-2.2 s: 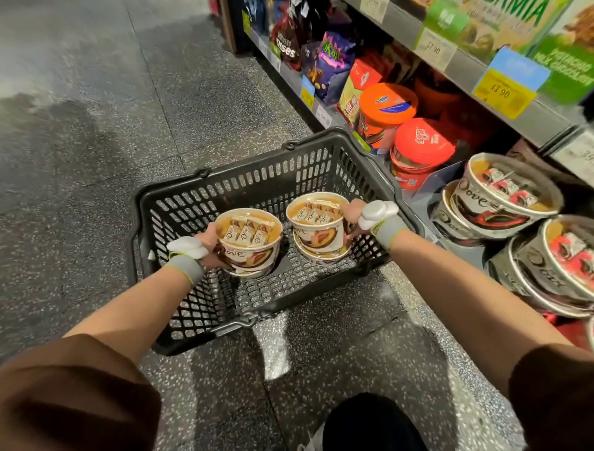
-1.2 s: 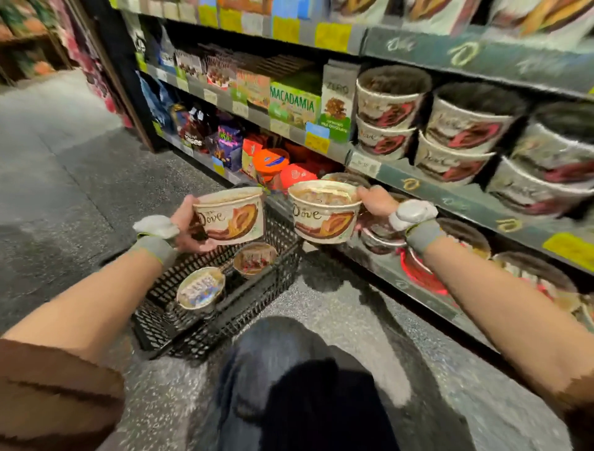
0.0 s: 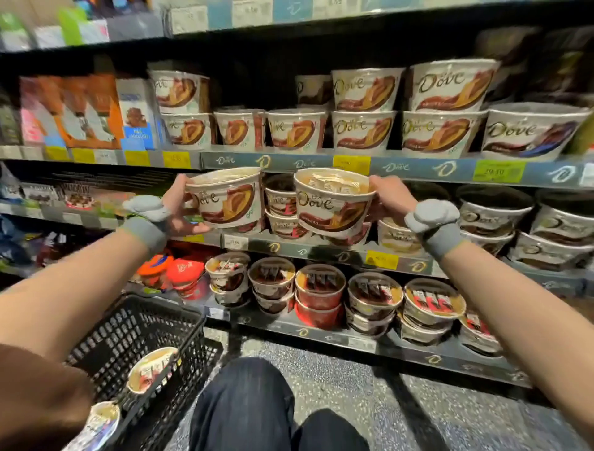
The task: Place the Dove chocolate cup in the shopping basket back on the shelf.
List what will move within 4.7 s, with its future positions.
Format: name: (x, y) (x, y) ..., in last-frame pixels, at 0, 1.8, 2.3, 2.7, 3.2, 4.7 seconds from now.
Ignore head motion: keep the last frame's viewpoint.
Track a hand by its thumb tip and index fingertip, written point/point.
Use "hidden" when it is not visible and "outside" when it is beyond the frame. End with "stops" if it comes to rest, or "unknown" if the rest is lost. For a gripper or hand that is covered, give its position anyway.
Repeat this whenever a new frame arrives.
white Dove tub with brown and gold swirl: (226, 198) (234, 89) stops
white Dove tub with brown and gold swirl: (333, 202) (304, 86) (299, 87) (294, 86) (292, 91) (293, 92)
left hand: (199, 183)/(208, 193) (201, 62)/(211, 83) (218, 59)/(214, 84) (231, 107)/(218, 98) (229, 106)/(215, 96) (251, 100)/(205, 84)
right hand: (367, 180)/(366, 194) (327, 65)/(333, 73) (329, 51)/(331, 65) (320, 56)/(324, 70) (317, 57)/(315, 79) (298, 74)/(297, 67)

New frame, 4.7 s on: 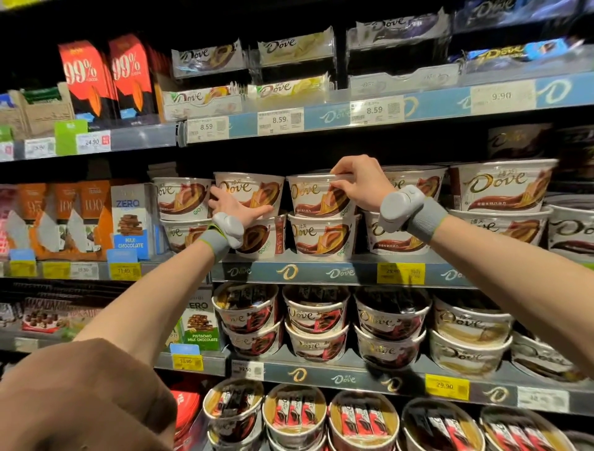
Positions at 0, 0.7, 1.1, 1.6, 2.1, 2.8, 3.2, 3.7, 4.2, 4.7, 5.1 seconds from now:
left hand: (271, 205)/(217, 189) (275, 203)/(222, 192) (273, 206)/(216, 194) (273, 205)/(215, 198) (270, 208)/(225, 203) (196, 214)/(180, 207) (197, 207)/(165, 175) (199, 204)/(166, 186) (197, 208)/(164, 184) (180, 210)/(153, 204) (118, 329)/(112, 324)
right hand: (332, 180)/(328, 172) (334, 179)/(330, 170) (333, 179)/(330, 170) (334, 177)/(332, 170) (335, 182)/(333, 173) (316, 198)/(305, 171) (283, 190)/(267, 158) (272, 178)/(270, 174) (272, 181)/(269, 180) (269, 210)/(261, 195) (231, 307)/(237, 306)

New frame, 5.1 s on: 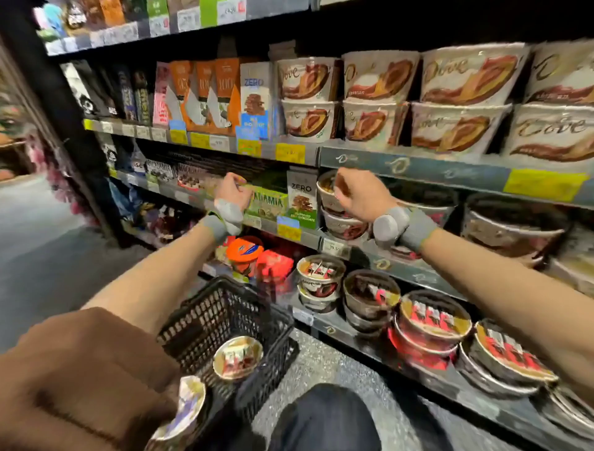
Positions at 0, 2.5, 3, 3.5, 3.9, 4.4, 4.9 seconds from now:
Dove tub with blue packets: (184, 409) (180, 392) (183, 378) (189, 353) (289, 340) (411, 363) (489, 381)
Dove tub with red packets: (238, 359) (217, 355) (223, 335) (278, 313) (383, 338) (517, 419) outside
left hand: (246, 192)/(242, 187) (168, 403)/(178, 403) unknown
right hand: (337, 189)/(342, 190) (222, 346)/(230, 349) (226, 323)/(238, 328) (306, 279)/(300, 294) (417, 312)/(405, 326) (556, 404)/(538, 416) outside

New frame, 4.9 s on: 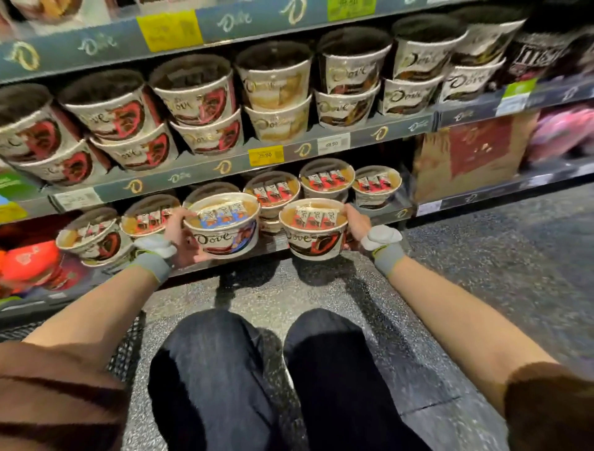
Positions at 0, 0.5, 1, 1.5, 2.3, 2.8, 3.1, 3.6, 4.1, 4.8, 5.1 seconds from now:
Dove tub with blue packets: (224, 224) (248, 224) (310, 200) (332, 167) (329, 156) (319, 162) (315, 160) (314, 164) (316, 162) (314, 165) (320, 165)
Dove tub with red packets: (315, 228) (336, 234) (392, 227) (413, 183) (396, 165) (378, 163) (376, 166) (378, 165) (379, 165) (384, 163) (384, 163)
left hand: (199, 211)/(210, 223) (225, 215)/(231, 227) (285, 189)/(295, 201) (309, 154)/(317, 168) (307, 139)/(315, 151) (300, 145)/(309, 158) (296, 143)/(306, 155) (293, 146)/(304, 157) (297, 146)/(308, 158) (293, 148)/(302, 161) (298, 148)/(302, 168)
right hand: (344, 208)/(338, 218) (361, 221)/(358, 231) (417, 216)/(414, 232) (446, 170)/(435, 188) (418, 148)/(427, 160) (403, 141)/(399, 164) (401, 151)/(399, 171) (405, 155)/(407, 169) (404, 154)/(406, 172) (408, 162)/(419, 170) (386, 179)/(382, 177)

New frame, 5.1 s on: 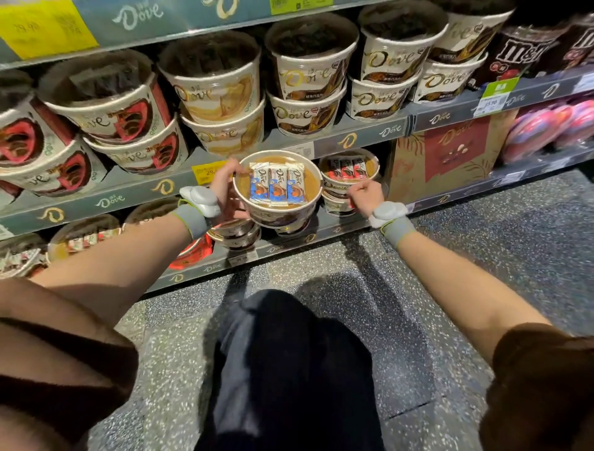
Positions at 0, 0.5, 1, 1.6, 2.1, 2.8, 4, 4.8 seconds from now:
Dove tub with blue packets: (278, 188) (315, 152) outside outside outside outside outside outside
left hand: (249, 173)/(258, 188) (284, 118)/(290, 130) outside unknown
right hand: (354, 194)/(350, 193) (366, 146)/(360, 156) outside outside outside outside outside outside

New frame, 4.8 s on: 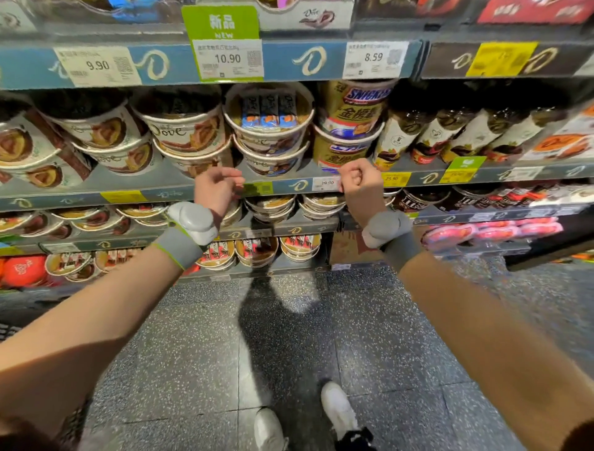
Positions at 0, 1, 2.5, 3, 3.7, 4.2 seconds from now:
tall Dove cup with dark lid and yellow base: (399, 133) (399, 133) (370, 143) (378, 138) (376, 136) (367, 146)
left hand: (237, 183)/(243, 177) (418, 155)/(399, 118) (406, 158)/(364, 132) (422, 148)/(377, 128) (423, 144)/(375, 124) (410, 152)/(360, 130)
right hand: (347, 172)/(340, 177) (491, 170)/(487, 173) (465, 166)/(459, 166) (467, 172)/(461, 169) (504, 135)/(518, 106) (448, 127)/(463, 91)

